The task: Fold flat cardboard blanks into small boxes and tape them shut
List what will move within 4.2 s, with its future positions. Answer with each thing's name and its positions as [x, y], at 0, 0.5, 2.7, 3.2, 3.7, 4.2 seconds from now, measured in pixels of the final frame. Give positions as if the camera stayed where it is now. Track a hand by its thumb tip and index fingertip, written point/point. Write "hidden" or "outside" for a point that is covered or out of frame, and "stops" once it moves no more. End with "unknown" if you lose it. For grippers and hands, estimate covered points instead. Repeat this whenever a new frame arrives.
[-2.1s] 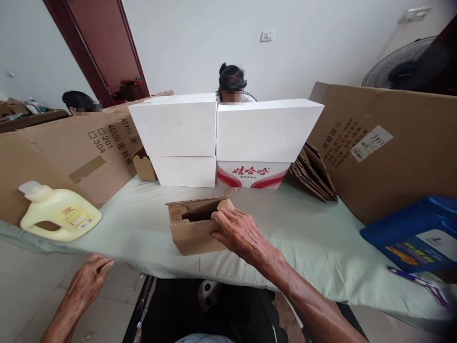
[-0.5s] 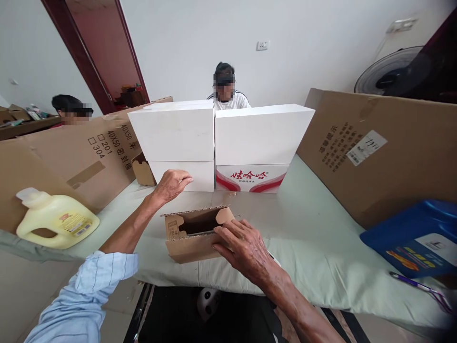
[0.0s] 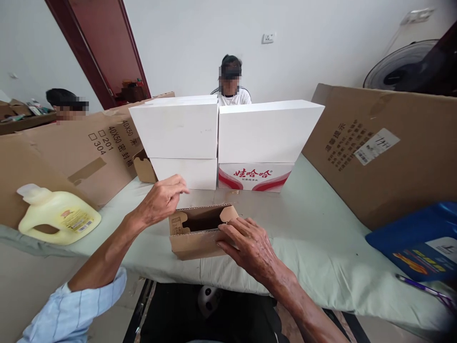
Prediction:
small brown cardboard box: [201, 232] [202, 233] hidden [303, 174] [301, 175] [299, 175]

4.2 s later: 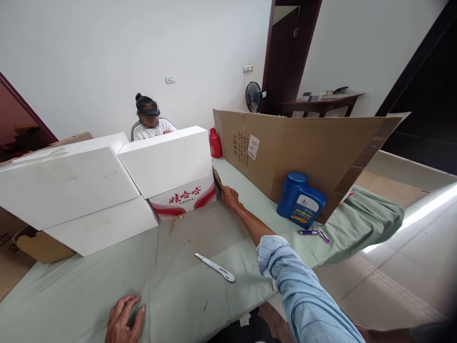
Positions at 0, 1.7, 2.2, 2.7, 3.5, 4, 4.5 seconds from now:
small brown cardboard box: [43, 246] [51, 240] [41, 243] outside [113, 311] [123, 305] [125, 303]
white utility knife: [216, 268] [216, 268] [216, 268] [216, 268] [216, 268] [216, 268] [208, 245]
left hand: [141, 308]/[141, 302] [53, 235]/[44, 225] [44, 244]/[37, 241] outside outside/[73, 341] outside/[74, 298] outside/[70, 316]

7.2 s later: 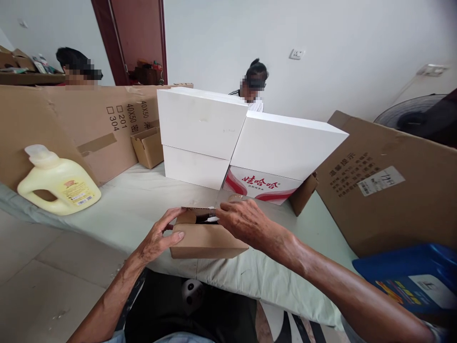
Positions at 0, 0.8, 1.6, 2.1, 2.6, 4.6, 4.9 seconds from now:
white utility knife: [213, 219] [262, 248] [233, 202] [257, 200] [254, 240] [286, 266] [286, 266]
left hand: [182, 231]/[186, 210] [187, 227]/[191, 211] [214, 201]/[208, 208] [168, 186]/[164, 190] [147, 219]/[144, 217] [173, 242]/[194, 225] [170, 244]/[192, 225]
right hand: [230, 213]/[225, 221] [266, 250]/[265, 253] [232, 205]/[231, 210] [257, 203]/[250, 208] [262, 241]/[256, 242] [237, 217]/[222, 220] [239, 227]/[236, 240]

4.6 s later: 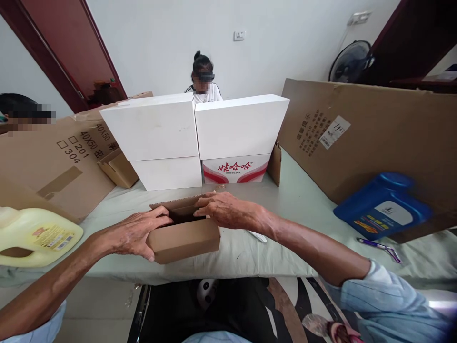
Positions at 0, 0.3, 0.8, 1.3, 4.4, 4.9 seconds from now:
small brown cardboard box: [184, 232] [182, 229] [183, 225] [184, 221] [295, 155] [299, 154]
left hand: [154, 252]/[173, 229] [151, 255]/[170, 230] [151, 247]/[156, 213] [158, 216]/[140, 197] [184, 235]/[181, 235] unknown
right hand: [210, 207]/[196, 215] [213, 216]/[212, 229] [222, 210]/[216, 207] [207, 226]/[205, 207] [280, 178]/[281, 176] [204, 280]/[201, 258]

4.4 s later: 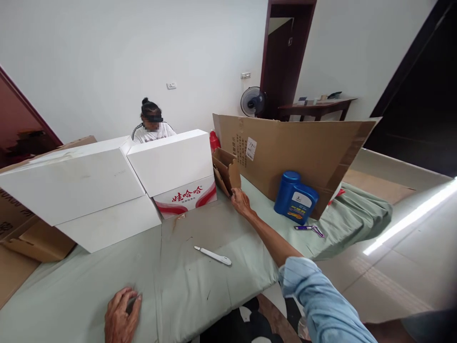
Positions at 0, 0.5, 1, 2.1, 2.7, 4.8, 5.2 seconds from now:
small brown cardboard box: [40, 240] [40, 240] [40, 240] [40, 240] [40, 240] outside outside
right hand: [223, 194]/[225, 191] outside/[160, 320] outside/[155, 326] [183, 302]/[180, 307] [185, 288]/[180, 293] unknown

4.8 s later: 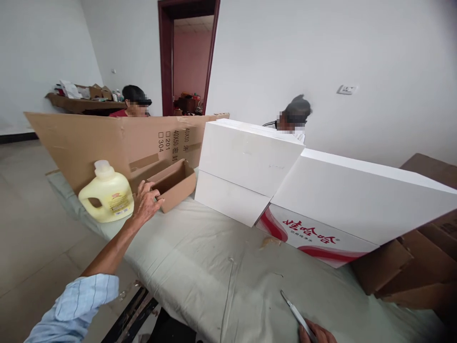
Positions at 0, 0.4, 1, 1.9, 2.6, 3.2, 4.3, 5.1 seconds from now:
small brown cardboard box: [172, 185] [165, 214] [189, 253] outside [285, 326] [276, 321] [278, 325] [278, 333]
left hand: [162, 199]/[158, 201] [154, 226]/[152, 233] [150, 249]/[143, 256] [210, 255]/[201, 262] [213, 269]/[207, 258] [211, 263]/[213, 255] [204, 267]/[217, 271] [209, 269]/[220, 269]

